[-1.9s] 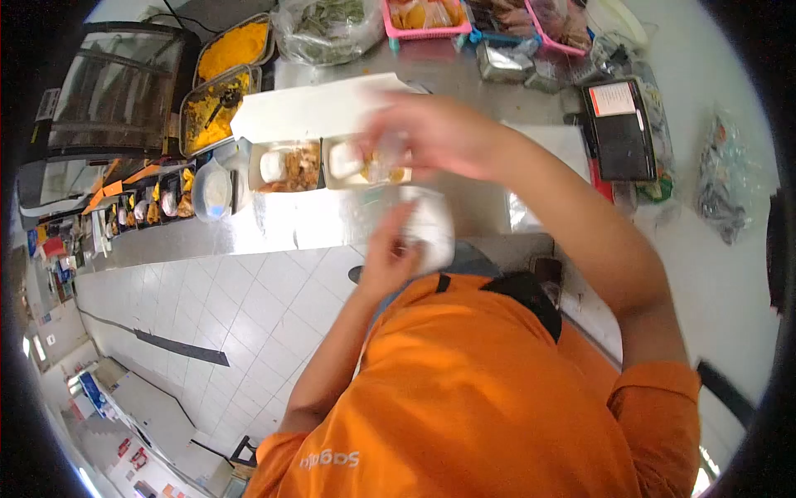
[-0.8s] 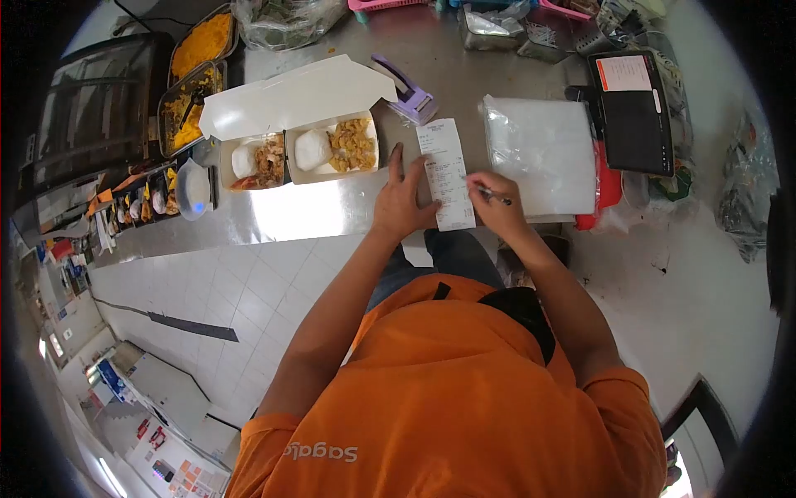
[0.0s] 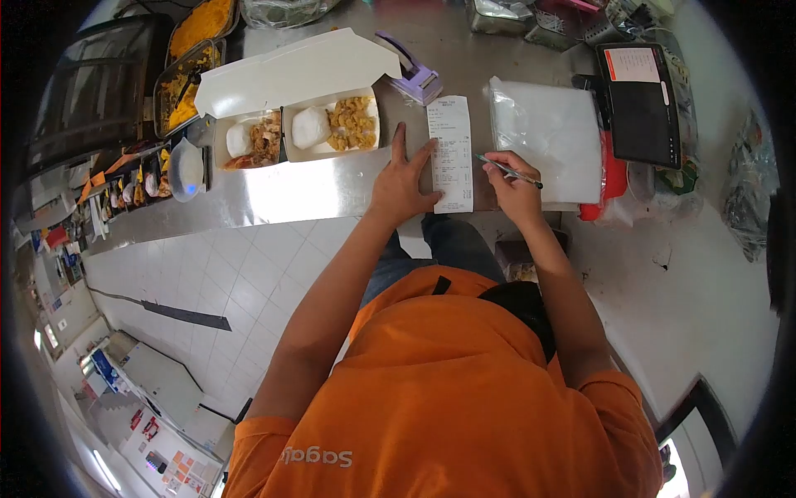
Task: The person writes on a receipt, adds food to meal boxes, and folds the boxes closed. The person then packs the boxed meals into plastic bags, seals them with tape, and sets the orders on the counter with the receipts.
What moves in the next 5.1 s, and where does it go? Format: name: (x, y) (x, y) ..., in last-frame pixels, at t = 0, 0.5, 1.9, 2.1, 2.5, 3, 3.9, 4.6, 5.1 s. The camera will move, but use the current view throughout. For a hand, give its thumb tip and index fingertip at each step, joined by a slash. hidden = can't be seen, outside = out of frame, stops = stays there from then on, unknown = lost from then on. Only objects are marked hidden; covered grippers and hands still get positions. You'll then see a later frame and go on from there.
ballpoint pen: (511, 172) (515, 171) (450, 173) (450, 173) (450, 173) (450, 173) (489, 179) (491, 186) (451, 152)
left hand: (435, 197)/(434, 142) (435, 197)/(433, 142) (358, 300)/(369, 307) (351, 318)/(359, 307) outside outside (438, 207)/(437, 172) (440, 207)/(438, 167) (439, 199)/(436, 155)
right hand: (490, 165)/(488, 158) (493, 165)/(491, 160) (579, 136)/(598, 110) (505, 169)/(503, 148) (473, 174)/(466, 159) (464, 164)/(447, 151) (464, 175)/(466, 171) (464, 177)/(465, 172) (478, 143)/(473, 135)

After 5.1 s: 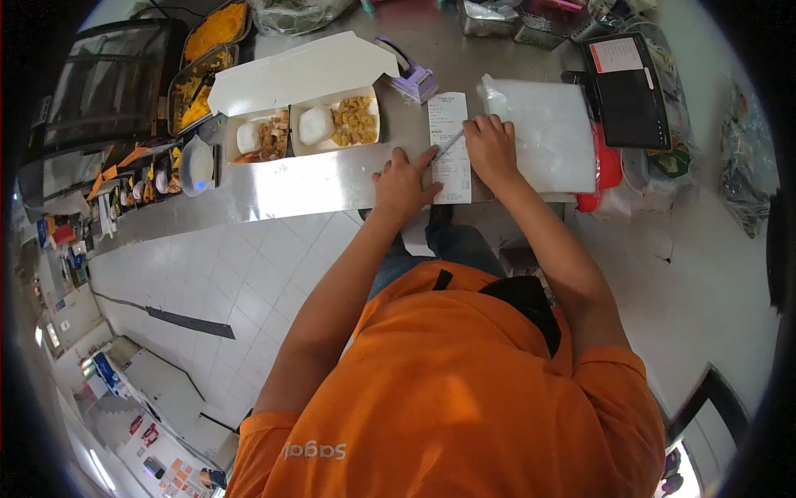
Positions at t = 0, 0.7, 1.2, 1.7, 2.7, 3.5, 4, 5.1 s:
black serving scoop: (200, 88) (200, 88) (200, 88) (194, 96) hidden hidden hidden (218, 89)
left hand: (437, 189)/(433, 147) (311, 264)/(323, 260) (266, 283)/(279, 280) (140, 148)/(164, 139) (177, 125)/(188, 114) (174, 120)/(193, 111) (180, 112)/(186, 112) (233, 274)/(249, 262)
right hand: (472, 135)/(467, 128) (472, 134)/(469, 115) (237, 57)/(239, 53) (191, 91)/(191, 89) (182, 121)/(183, 118) (184, 115)/(183, 119) (192, 99)/(192, 104) (171, 100)/(175, 106)

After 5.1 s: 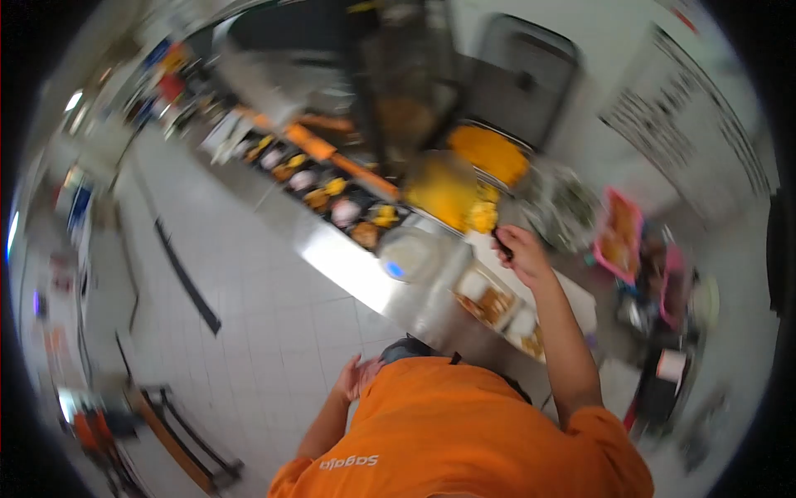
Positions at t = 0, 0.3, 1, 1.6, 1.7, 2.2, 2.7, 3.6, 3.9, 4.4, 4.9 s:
black serving scoop: (493, 233) (547, 317) (544, 319) (437, 168) stops
small green sauce packet: hidden hidden hidden hidden hidden (581, 327) (550, 334) stops
left hand: (359, 357)/(380, 360) (374, 400)/(377, 403) (394, 391)/(394, 393) (385, 371)/(387, 376) (383, 370)/(385, 375) (379, 373)/(380, 377) (397, 383)/(396, 386) (442, 408)/(437, 408) (464, 428)/(451, 427) (470, 424)/(456, 433) (460, 431)/(454, 436)
right hand: (500, 232)/(494, 235) (573, 326)/(568, 332) (571, 338)/(571, 339) (581, 221)/(584, 213) (586, 220)/(585, 217) (585, 327)/(594, 308) (566, 415)/(569, 413) (603, 399)/(605, 391) (611, 394)/(625, 382) (612, 384)/(628, 370) (643, 253)/(643, 249)

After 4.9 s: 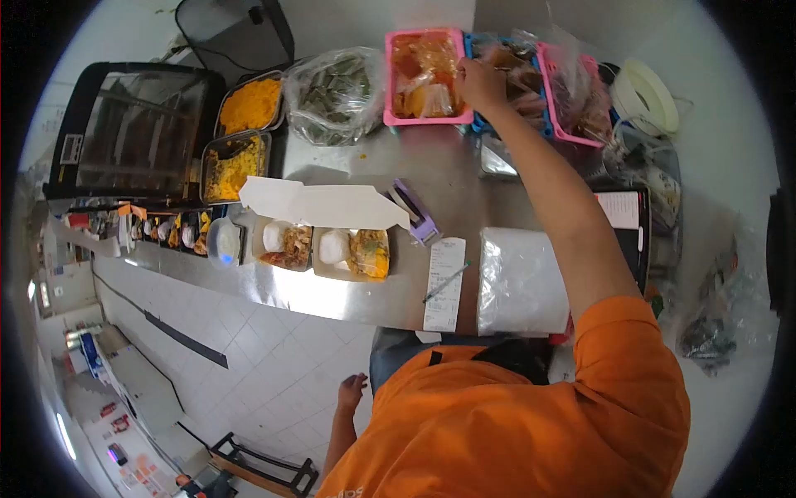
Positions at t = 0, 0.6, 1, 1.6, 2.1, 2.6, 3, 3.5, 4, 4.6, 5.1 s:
red meal box with rice and yellow pieces: (351, 251) (351, 251) (351, 251) (340, 253) (334, 277) (330, 281) (339, 284) (343, 290) (346, 295) (354, 294) (358, 293)
small orange sauce packet: hidden (435, 58) (373, 252) (347, 275) (327, 292) (327, 292) hidden hidden hidden hidden hidden
left hand: (360, 373)/(365, 379) (375, 407)/(375, 408) (350, 346)/(353, 345) (389, 231)/(373, 219) (323, 332)/(321, 330) (317, 326)/(306, 317) (301, 307)/(292, 289) (304, 302)/(308, 298) (321, 291)/(320, 280) (318, 277)/(323, 278) (323, 276)/(327, 280)
right hand: (460, 77)/(460, 71) (432, 61)/(438, 58) (369, 231)/(373, 222) (471, 266)/(481, 255) (437, 293)/(433, 275) (362, 309)/(350, 293) (366, 295)/(369, 266) (364, 296)/(377, 299) (354, 282)/(357, 277) (416, 222)/(428, 203) (448, 260)/(456, 246)

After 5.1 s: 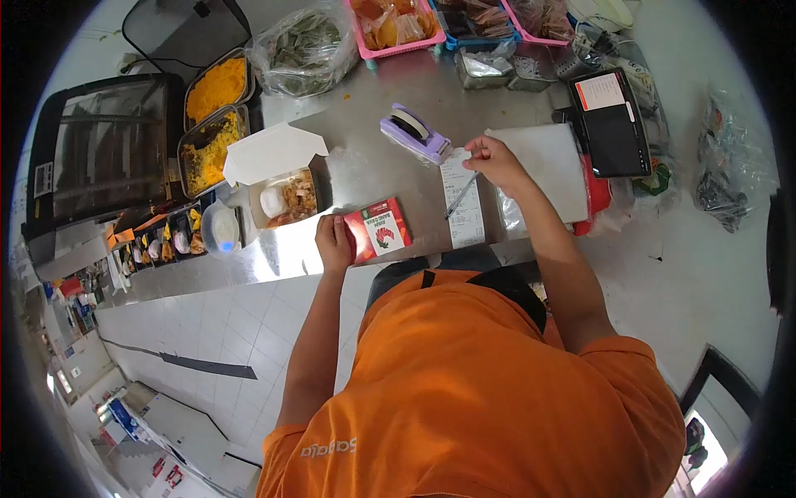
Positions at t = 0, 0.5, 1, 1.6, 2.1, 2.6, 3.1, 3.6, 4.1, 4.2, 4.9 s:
red meal box with rice and yellow pieces: (376, 230) (389, 239) (395, 244) (385, 176) stops
red meal box with rice and brown chicken: (285, 199) (285, 199) (285, 199) (285, 197) (308, 212) (310, 232) (306, 229) (315, 230) (315, 237) (318, 234) (322, 233)
left hand: (337, 218)/(341, 223) (354, 215)/(360, 215) (367, 227)/(369, 221) (326, 145)/(302, 138) (318, 273)/(313, 264) (298, 294)/(291, 279) (283, 259)/(271, 242) (296, 251)/(289, 251) (287, 227)/(285, 228) (291, 226)/(291, 229) (294, 223)/(300, 223)
right hand: (461, 163)/(464, 149) (400, 222)/(404, 216) (390, 223)/(408, 205) (372, 203)/(373, 169) (337, 222)/(328, 183) (352, 260)/(338, 244) (326, 220)/(330, 203) (323, 213)/(328, 201) (307, 216)/(312, 210) (310, 214)/(316, 209) (315, 211)/(317, 201)

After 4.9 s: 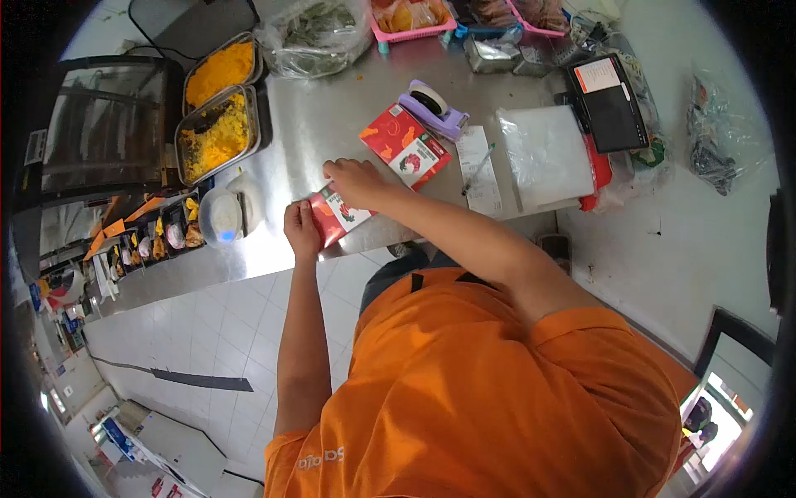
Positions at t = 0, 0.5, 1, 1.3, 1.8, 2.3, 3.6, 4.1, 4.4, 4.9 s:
red meal box with rice and brown chicken: (337, 212) (358, 222) (416, 205) (457, 194) (450, 164) (458, 112) (423, 157) stops
clear plastic bag: hidden hidden hidden hidden (549, 151) (555, 150) (534, 181) (562, 178) (540, 208) (477, 242)
left hand: (305, 203)/(310, 204) (317, 218)/(328, 225) (380, 184)/(386, 194) (441, 156)/(435, 160) (441, 130)/(434, 130) (452, 105)/(448, 78) (435, 237)/(443, 212) (414, 185)/(419, 166) (362, 164)/(444, 129) (347, 194)/(361, 181)
right hand: (332, 185)/(334, 175) (446, 116)/(453, 90) (474, 134)/(481, 130) (464, 185)/(464, 159) (540, 158)/(542, 157) (539, 167)/(544, 165) (537, 126)/(546, 134) (661, 213)/(646, 203) (606, 190)/(584, 184) (577, 257)/(574, 246)

